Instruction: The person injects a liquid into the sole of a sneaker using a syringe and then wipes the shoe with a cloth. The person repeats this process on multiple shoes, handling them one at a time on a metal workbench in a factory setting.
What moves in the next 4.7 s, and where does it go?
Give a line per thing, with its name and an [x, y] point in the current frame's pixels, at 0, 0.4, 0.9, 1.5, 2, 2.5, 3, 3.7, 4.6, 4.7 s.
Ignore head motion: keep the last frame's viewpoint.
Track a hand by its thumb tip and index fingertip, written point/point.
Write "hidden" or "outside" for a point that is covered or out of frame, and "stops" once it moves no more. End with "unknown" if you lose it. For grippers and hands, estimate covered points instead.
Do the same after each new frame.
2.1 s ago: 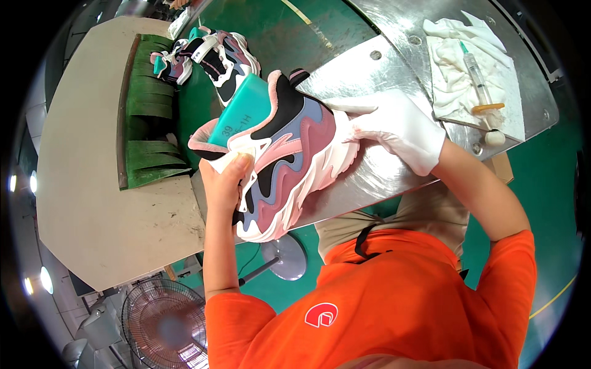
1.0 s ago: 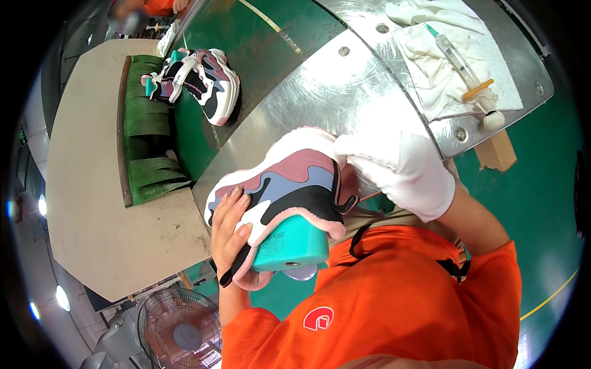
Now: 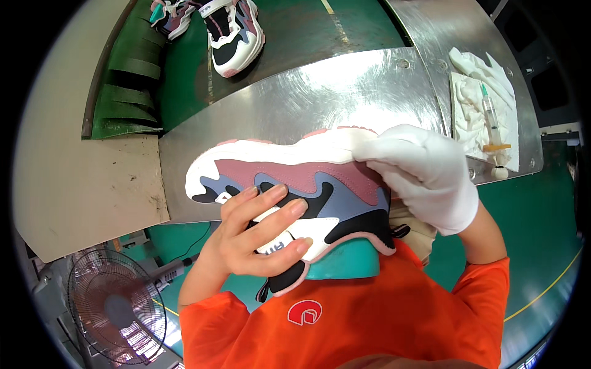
pink, white and black sneaker: [295, 198] [287, 204] [289, 197] [287, 194] [291, 188] [303, 179] [309, 172] [300, 175] [253, 186] [253, 184]
left hand: [293, 233]/[303, 240] [299, 233]/[309, 240] [295, 230]/[310, 227] [289, 227]/[309, 224] [283, 227]/[301, 214] [277, 217]/[289, 203] [276, 208]/[278, 197] [282, 210]/[289, 195] [303, 239]/[315, 244] [303, 240]/[314, 244]
right hand: [383, 167]/[364, 156] [378, 184]/[359, 178] [378, 171]/[355, 167] [388, 148]/[375, 143] [392, 166]/[380, 159] [384, 162]/[376, 156] [390, 162]/[382, 156] [388, 177]/[382, 163] [279, 144]/[251, 137] [272, 143]/[245, 139]

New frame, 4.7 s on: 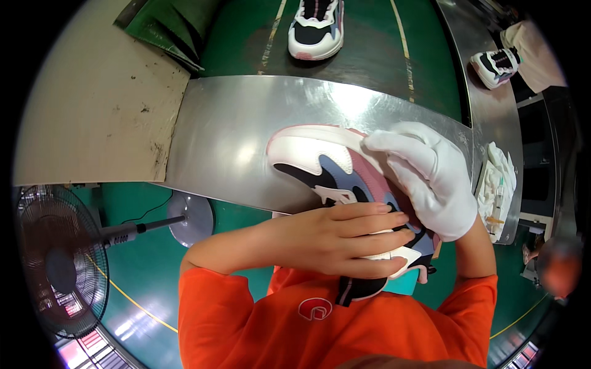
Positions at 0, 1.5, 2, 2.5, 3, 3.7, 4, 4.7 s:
pink, white and black sneaker: [351, 189] [352, 198] [354, 194] [353, 203] [367, 170] [403, 24] [369, 30] [369, 30]
syringe with green tip: [498, 203] [498, 203] [498, 203] [498, 203] [498, 203] [501, 249] [501, 249] [487, 207]
left hand: [370, 255]/[396, 261] [367, 254]/[386, 260] [369, 250]/[392, 258] [363, 251]/[387, 258] [374, 216]/[412, 188] [434, 54]/[434, 27] [484, 213]/[498, 215] [486, 72]/[479, 36]
right hand: [401, 164]/[380, 147] [415, 185]/[393, 170] [422, 183]/[406, 176] [448, 204]/[437, 195] [494, 213]/[495, 199] [494, 261]/[501, 241] [488, 263]/[497, 244] [451, 225]/[479, 207]

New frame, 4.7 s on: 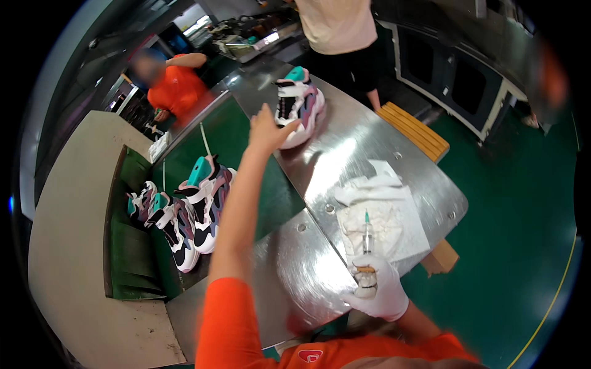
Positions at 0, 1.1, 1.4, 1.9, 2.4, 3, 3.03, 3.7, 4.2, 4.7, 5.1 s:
pink, white and black sneaker: [299, 109] [273, 304] [256, 312] [250, 320] [249, 319] [255, 320] [256, 320] [256, 319] [256, 320] [256, 321] [261, 320]
syringe with green tip: [368, 251] [384, 240] [365, 252] [229, 312] [231, 310] [240, 307] [240, 307] [301, 289] [324, 277] [344, 272] [362, 265]
left hand: [301, 127]/[271, 107] [254, 299]/[229, 271] [254, 328]/[238, 317] [254, 349]/[252, 343] [252, 349]/[251, 344] [257, 352]/[256, 346] [257, 352]/[256, 346] [257, 349]/[254, 343] [257, 347]/[253, 343] [250, 347]/[255, 342] [253, 344]/[256, 338]
right hand: [345, 296]/[360, 260] [370, 269]/[375, 236] [368, 280]/[370, 257] [233, 322]/[239, 310] [236, 317]/[237, 308] [254, 316]/[246, 304] [254, 314]/[246, 304] [319, 267]/[293, 256] [342, 256]/[317, 236] [365, 248]/[343, 231] [384, 246]/[371, 224]

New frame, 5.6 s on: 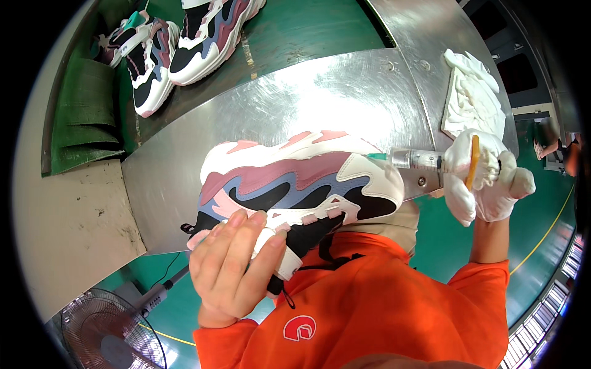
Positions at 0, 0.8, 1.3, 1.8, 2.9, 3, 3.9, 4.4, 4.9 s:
pink, white and black sneaker: [291, 198] [309, 197] [312, 198] [315, 198] [308, 150] [306, 151] [342, 148] [294, 132] [369, 164]
syringe with green tip: [434, 161] [438, 175] [445, 186] [456, 201] [477, 143] [479, 142] [483, 143] [486, 133] [531, 154]
left hand: [267, 242]/[279, 234] [312, 252]/[289, 241] [314, 246]/[292, 241] [315, 249]/[295, 240] [382, 127]/[362, 97] [383, 140]/[366, 113] [308, 39]/outside [199, 50]/[220, 17] [397, 99]/[361, 11]
right hand: [529, 184]/[458, 150] [497, 202]/[448, 182] [491, 216]/[453, 196] [500, 243]/[447, 205] [456, 179]/[471, 144] [458, 176]/[471, 144] [473, 163]/[476, 136] [474, 156]/[477, 125] [564, 257]/[534, 175]

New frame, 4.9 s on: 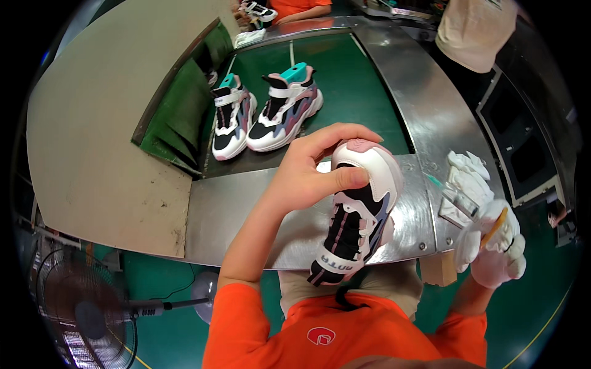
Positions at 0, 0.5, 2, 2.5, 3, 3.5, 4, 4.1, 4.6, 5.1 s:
pink, white and black sneaker: [358, 210] [372, 219] [354, 206] [344, 205] [338, 212] [338, 213] [341, 212] [342, 211] [342, 211] [346, 207]
syringe with green tip: [471, 208] [461, 202] [410, 181] [392, 183] [395, 195] [398, 209] [405, 217] [405, 217] [413, 221] [417, 227]
left hand: [369, 178]/[368, 138] [386, 189]/[386, 146] [334, 169]/[332, 134] [304, 158]/[307, 135] [292, 155]/[299, 138] [289, 153]/[299, 140] [294, 152]/[302, 139] stops
right hand: [522, 275]/[480, 224] [515, 292]/[464, 206] [471, 261]/[420, 189] [439, 237]/[397, 188] [432, 231]/[401, 205] [439, 245]/[401, 213] [449, 250]/[409, 221] [451, 250]/[410, 222] [453, 251]/[419, 227] [449, 264]/[419, 233]

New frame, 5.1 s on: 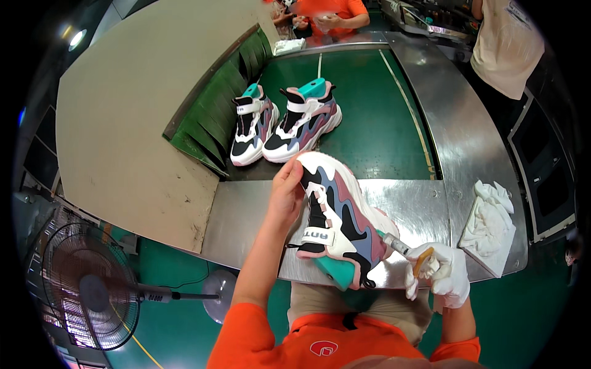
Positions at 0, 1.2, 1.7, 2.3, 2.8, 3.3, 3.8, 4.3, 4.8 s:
pink, white and black sneaker: [342, 221] [317, 227] [321, 225] [308, 212] [309, 214] [314, 233] [321, 238] [329, 249] [344, 256]
syringe with green tip: [404, 248] [405, 254] [411, 258] [415, 246] [421, 241] [417, 246] [414, 245] [411, 250] [409, 257]
left hand: [296, 162]/[310, 153] [278, 159]/[286, 169] [290, 156]/[315, 163] [276, 165]/[286, 169] [269, 173]/[274, 175] [281, 242]/[281, 239] [286, 259]/[292, 263] [304, 290]/[308, 290] [324, 300]/[327, 299]
right hand: [431, 293]/[408, 255] [433, 299]/[409, 259] [431, 309]/[414, 266] [425, 299]/[417, 253] [446, 294]/[422, 251] [424, 306]/[420, 253] [414, 297]/[415, 254] [414, 292]/[408, 256] [400, 305]/[404, 266]

